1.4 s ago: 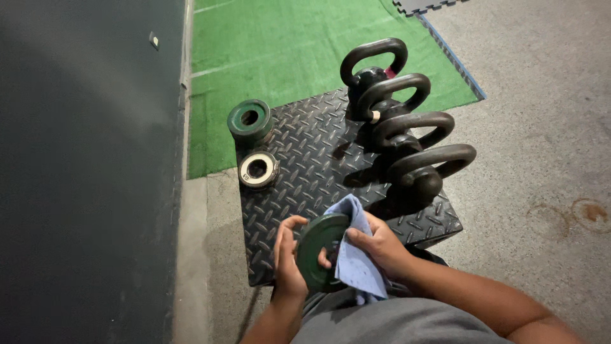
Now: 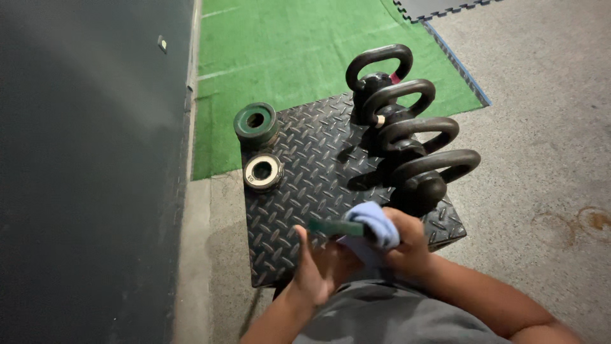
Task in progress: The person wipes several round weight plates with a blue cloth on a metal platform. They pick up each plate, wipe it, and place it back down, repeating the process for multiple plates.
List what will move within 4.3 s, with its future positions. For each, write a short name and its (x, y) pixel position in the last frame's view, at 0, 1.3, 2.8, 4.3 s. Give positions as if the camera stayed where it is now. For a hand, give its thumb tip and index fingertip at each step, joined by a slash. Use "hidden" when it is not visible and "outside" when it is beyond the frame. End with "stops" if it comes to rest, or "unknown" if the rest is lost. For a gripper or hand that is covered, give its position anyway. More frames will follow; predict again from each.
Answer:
blue cloth: (372, 227) (346, 232) (373, 240) (372, 240)
green weight plate: (340, 228) (322, 224) (269, 224) (273, 224)
left hand: (296, 229)/(357, 226) (328, 230)/(333, 213) (295, 235)/(253, 206) (292, 246)/(245, 219)
right hand: (364, 243)/(366, 218) (349, 249)/(347, 227) (381, 248)/(373, 235) (383, 254)/(372, 235)

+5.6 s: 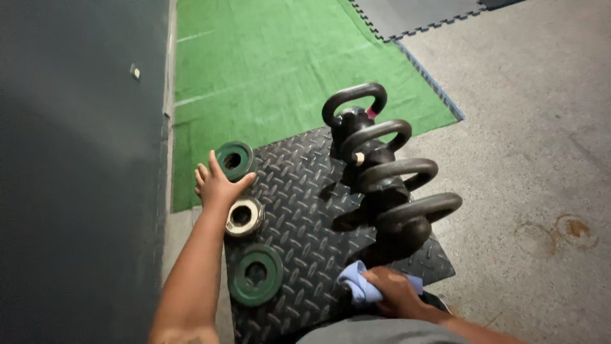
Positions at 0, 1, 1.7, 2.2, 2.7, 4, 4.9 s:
blue cloth: (359, 283) (357, 286) (341, 259) (317, 293) (350, 274) (351, 294) (355, 293)
green weight plate: (233, 161) (226, 145) (290, 287) (304, 328) (322, 306) (323, 332) (327, 331)
left hand: (254, 175)/(210, 153) (248, 152)/(213, 130) (261, 265)/(305, 264) (300, 307)/(319, 299) (257, 324)/(329, 276) outside/(335, 273) outside/(332, 273)
right hand: (373, 295)/(361, 275) (366, 303)/(357, 289) (350, 277)/(343, 237) (324, 328)/(303, 277) (337, 320)/(326, 286) (341, 334)/(334, 298) (343, 331)/(336, 302)

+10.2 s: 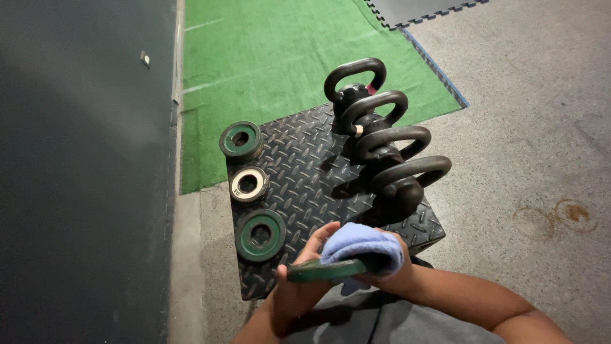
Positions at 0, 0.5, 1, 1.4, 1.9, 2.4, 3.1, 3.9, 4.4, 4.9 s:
blue cloth: (361, 245) (364, 246) (352, 246) (337, 259) (371, 226) (355, 260) (340, 256) (348, 242) (340, 244) (333, 250)
green weight plate: (334, 269) (335, 271) (329, 268) (318, 251) (339, 250) (318, 263) (316, 239) (315, 237) (315, 229) (295, 240)
left hand: (276, 269)/(339, 226) (279, 272)/(339, 225) (283, 267)/(328, 224) (325, 278)/(301, 219) (311, 263)/(323, 215) (297, 297)/(302, 218) (339, 280)/(288, 213) (332, 265)/(302, 208) (308, 225)/(338, 223) (278, 244)/(297, 222)
right hand: (351, 275)/(352, 248) (352, 277)/(360, 245) (347, 274)/(344, 249) (356, 269)/(341, 251) (350, 264)/(340, 237) (357, 266)/(353, 254) (353, 263)/(347, 244) (345, 251)/(343, 239) (336, 257)/(341, 242) (347, 245)/(342, 240)

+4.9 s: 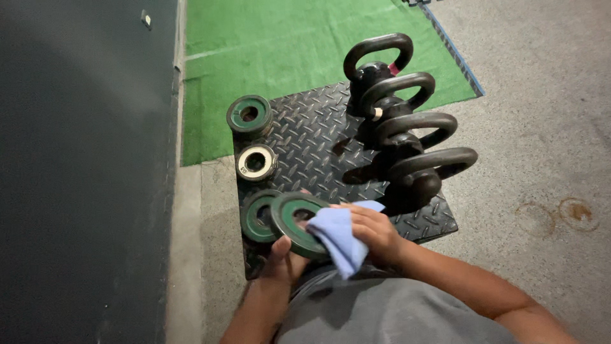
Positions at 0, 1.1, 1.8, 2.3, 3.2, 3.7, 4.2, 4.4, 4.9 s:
blue cloth: (340, 237) (367, 237) (365, 235) (365, 237) (366, 236) (363, 233) (364, 237) (363, 234) (363, 242)
green weight plate: (303, 225) (270, 210) (273, 212) (272, 212) (271, 211) (264, 212) stops
left hand: (285, 228)/(305, 206) (286, 242)/(276, 185) (278, 245)/(283, 187) (278, 247)/(282, 189) (283, 243)/(282, 187) (276, 134)/(248, 105) (284, 127)/(250, 101) (275, 122)/(240, 98) (280, 114)/(244, 88)
right hand: (354, 233)/(349, 227) (365, 248)/(374, 232) (368, 249)/(369, 231) (366, 248)/(367, 233) (370, 246)/(368, 230) (370, 241)/(365, 227) (371, 239)/(365, 233) (374, 242)/(367, 227) (372, 243)/(363, 236)

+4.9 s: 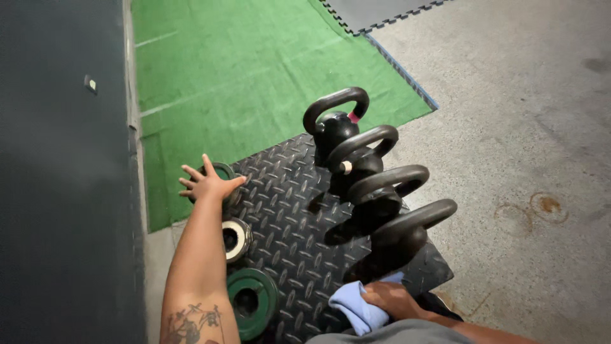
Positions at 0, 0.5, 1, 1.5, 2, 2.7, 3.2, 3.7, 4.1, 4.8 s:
blue cloth: (359, 306) (359, 305) (370, 313) (308, 328) (327, 324) outside outside (374, 326) outside (387, 299)
green weight plate: (216, 180) (218, 176) (298, 299) (305, 324) outside outside (308, 343) (332, 340) (318, 343) (333, 315)
left hand: (245, 178)/(203, 157) (243, 181)/(210, 156) (278, 280)/(314, 280) (284, 304)/(319, 293) (305, 329)/(332, 317) outside/(306, 290) outside/(279, 287) outside/(317, 289) outside/(297, 300) outside/(340, 299)
right hand: (369, 305)/(358, 298) (372, 319)/(358, 296) (376, 341)/(338, 306) outside/(299, 295) outside/(319, 325) outside outside outside/(350, 324) outside (296, 312)/(285, 288)

